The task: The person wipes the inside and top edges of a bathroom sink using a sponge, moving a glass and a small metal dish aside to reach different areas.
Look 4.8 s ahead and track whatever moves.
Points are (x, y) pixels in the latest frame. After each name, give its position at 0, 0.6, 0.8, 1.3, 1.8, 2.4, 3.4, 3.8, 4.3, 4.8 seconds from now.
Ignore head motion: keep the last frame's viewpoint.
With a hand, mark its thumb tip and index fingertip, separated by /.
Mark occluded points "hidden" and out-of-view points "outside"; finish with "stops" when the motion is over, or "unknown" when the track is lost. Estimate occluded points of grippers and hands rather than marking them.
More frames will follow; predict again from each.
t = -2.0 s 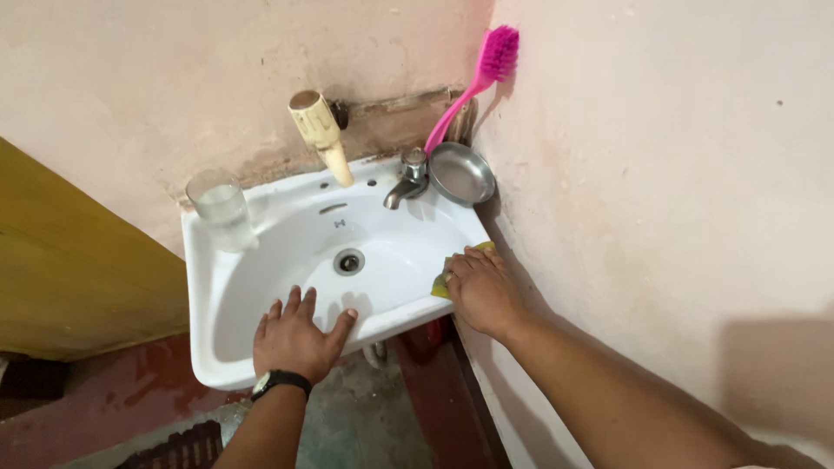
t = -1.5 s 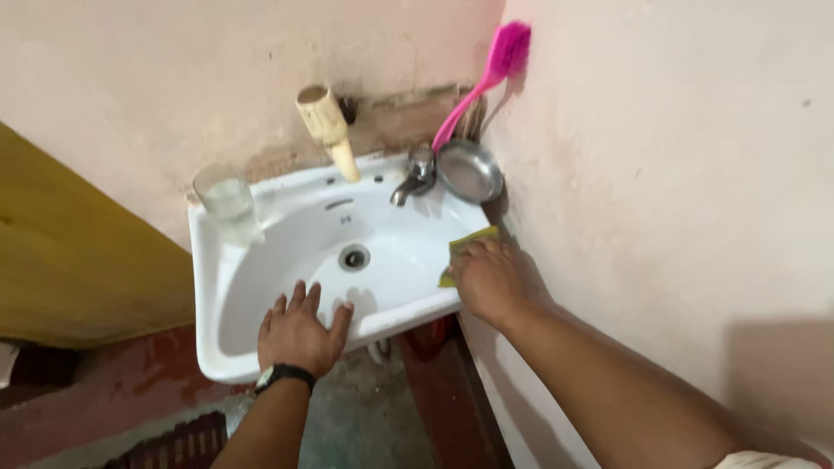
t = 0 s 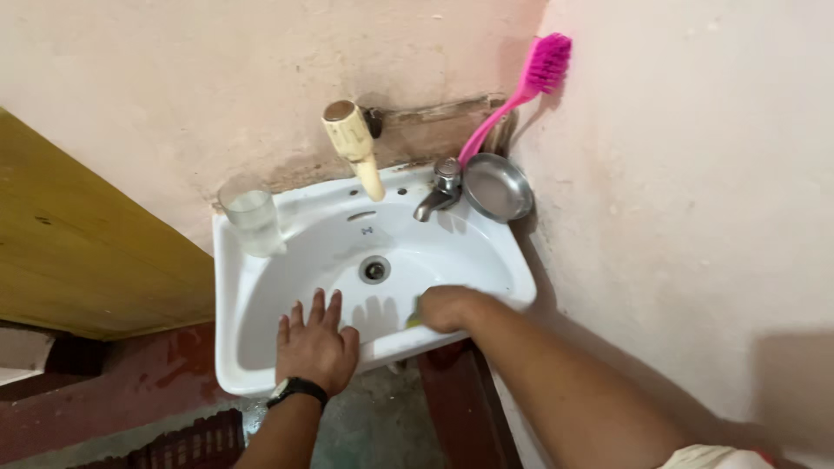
yellow-green scouring sponge: (420, 314) (377, 316) (374, 316) (347, 319) (307, 305) (331, 258) (332, 247) (343, 235) (348, 233) (354, 223)
left hand: (347, 328)/(333, 291) (343, 327)/(330, 290) (337, 333)/(326, 292) (295, 343)/(266, 298) (284, 331)/(260, 283) (280, 323)/(260, 282) stops
right hand: (416, 328)/(424, 332) (390, 321)/(394, 324) (387, 324)/(383, 322) (358, 329)/(350, 327) (313, 338)/(317, 333) (322, 288)/(331, 253) (322, 261)/(344, 236) (318, 260)/(347, 224) (325, 265)/(350, 222) (331, 252)/(357, 213)

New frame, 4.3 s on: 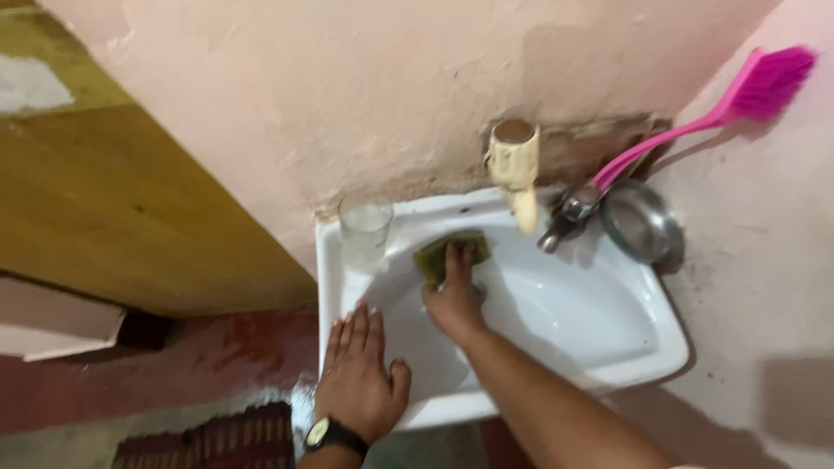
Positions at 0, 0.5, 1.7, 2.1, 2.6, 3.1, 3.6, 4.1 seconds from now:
yellow-green scouring sponge: (451, 255) (461, 246) (522, 258) (509, 247) (466, 239) (398, 293) (369, 317) (356, 304)
left hand: (395, 360)/(370, 308) (393, 358)/(369, 308) (391, 360)/(368, 311) (392, 362)/(369, 311) (389, 360)/(367, 311) (387, 359)/(365, 309) (365, 347)/(337, 308) (352, 346)/(322, 307)
right hand: (425, 289)/(452, 243) (435, 277)/(464, 234) (481, 265)/(527, 246) (471, 274)/(507, 238) (444, 285)/(460, 237) (409, 321)/(408, 273) (386, 354)/(366, 315) (356, 355)/(351, 314)

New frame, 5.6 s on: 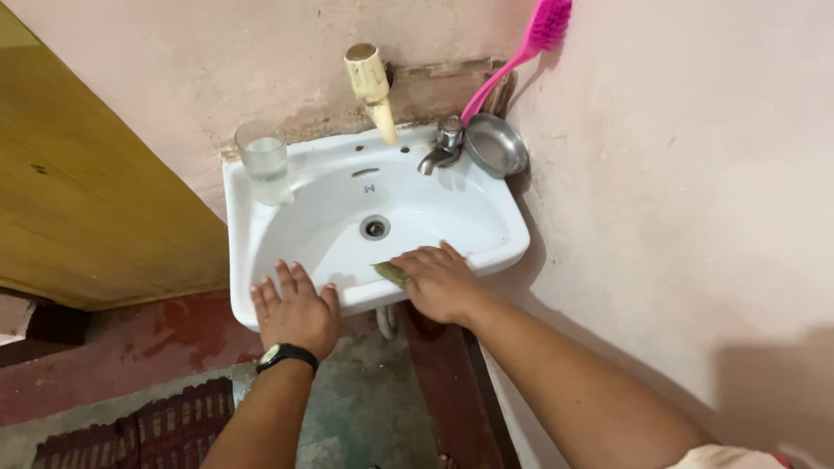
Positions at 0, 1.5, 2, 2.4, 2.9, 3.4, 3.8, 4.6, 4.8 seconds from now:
yellow-green scouring sponge: (395, 274) (501, 226) (501, 217) (495, 204) (477, 187) (470, 180) (465, 198) (467, 190) (460, 186)
left hand: (326, 286)/(291, 262) (418, 249)/(396, 220) (420, 249)/(403, 220) (432, 247)/(411, 215) (439, 244)/(414, 210) (441, 245)/(407, 205) (426, 245)/(395, 208) stops
right hand: (409, 284)/(392, 261) (506, 254)/(494, 232) (503, 239)/(489, 220) (498, 229)/(484, 207) (467, 224)/(468, 191) (457, 220)/(458, 181) (438, 233)/(457, 204) (435, 233)/(460, 199) (431, 230)/(453, 194)

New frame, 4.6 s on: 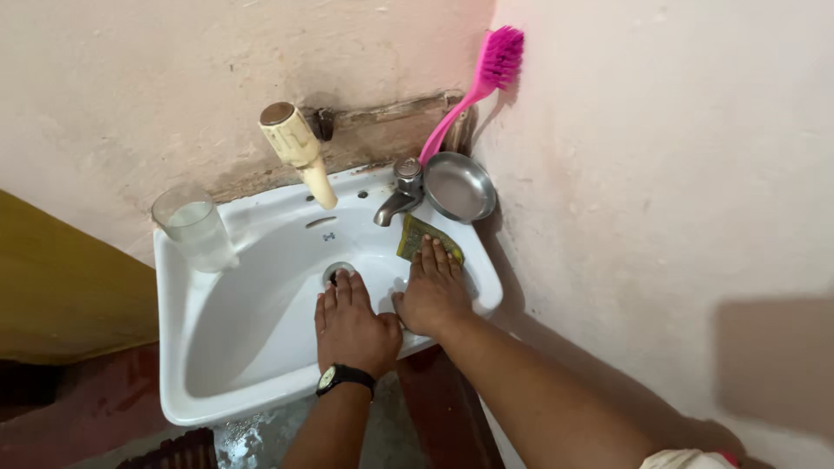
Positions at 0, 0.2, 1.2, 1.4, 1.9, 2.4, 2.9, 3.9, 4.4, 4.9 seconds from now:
yellow-green scouring sponge: (429, 242) (421, 238) (411, 236) (403, 231) (369, 203) (366, 200) (363, 200) (331, 216) (289, 224) (311, 215)
left hand: (383, 315)/(350, 272) (383, 312)/(351, 273) (346, 330)/(320, 288) (325, 335)/(300, 291) (304, 335)/(284, 292) (306, 331)/(280, 292) (302, 329)/(272, 291) (294, 329)/(267, 293) stops
right hand: (396, 295)/(423, 251) (392, 291)/(415, 246) (386, 291)/(406, 238) (385, 291)/(400, 236) (344, 260)/(364, 206) (336, 246)/(364, 193) (333, 250)/(360, 197) (327, 260)/(328, 210) (301, 266)/(278, 222) (308, 266)/(304, 213)

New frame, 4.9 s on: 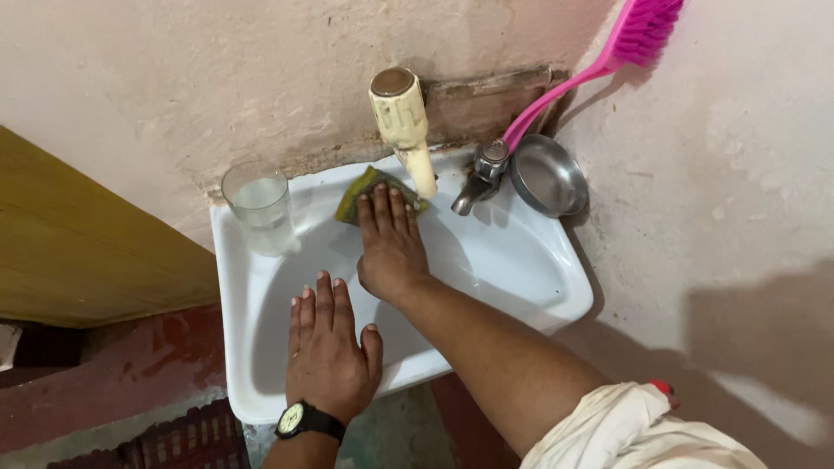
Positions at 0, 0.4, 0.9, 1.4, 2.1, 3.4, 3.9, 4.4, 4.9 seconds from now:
yellow-green scouring sponge: (379, 197) (353, 206) (358, 202) (322, 260) (269, 310) (336, 417) (435, 382) (480, 352) (447, 369)
left hand: (367, 328)/(335, 282) (365, 328)/(334, 282) (358, 326)/(324, 278) (355, 331)/(322, 281) (266, 348)/(222, 323) (313, 387)/(303, 348) (404, 374)/(382, 338) (425, 357)/(397, 323) (419, 348)/(391, 308)
right hand: (372, 254)/(371, 194) (345, 265)/(337, 206) (355, 251)/(359, 198) (323, 253)/(306, 270) (274, 348)/(274, 307) (357, 436)/(317, 384) (478, 397)/(425, 358) (497, 363)/(477, 336) (459, 372)/(447, 338)

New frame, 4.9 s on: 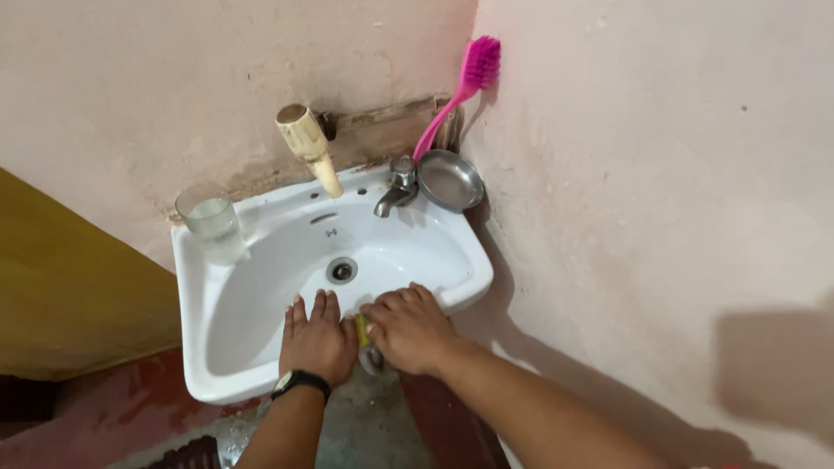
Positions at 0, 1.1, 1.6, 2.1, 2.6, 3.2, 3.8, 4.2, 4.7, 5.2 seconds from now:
yellow-green scouring sponge: (367, 328) (425, 295) (464, 266) (468, 261) (466, 264) (460, 257) (445, 239) (431, 228) (464, 259) (371, 320)
right hand: (374, 326)/(370, 307) (412, 306)/(405, 291) (460, 292)/(442, 267) (462, 278)/(451, 261) (458, 278)/(449, 263) (451, 276)/(443, 256) (439, 266)/(424, 244) (428, 251)/(410, 226) (437, 292)/(452, 292) (377, 310)/(387, 316)

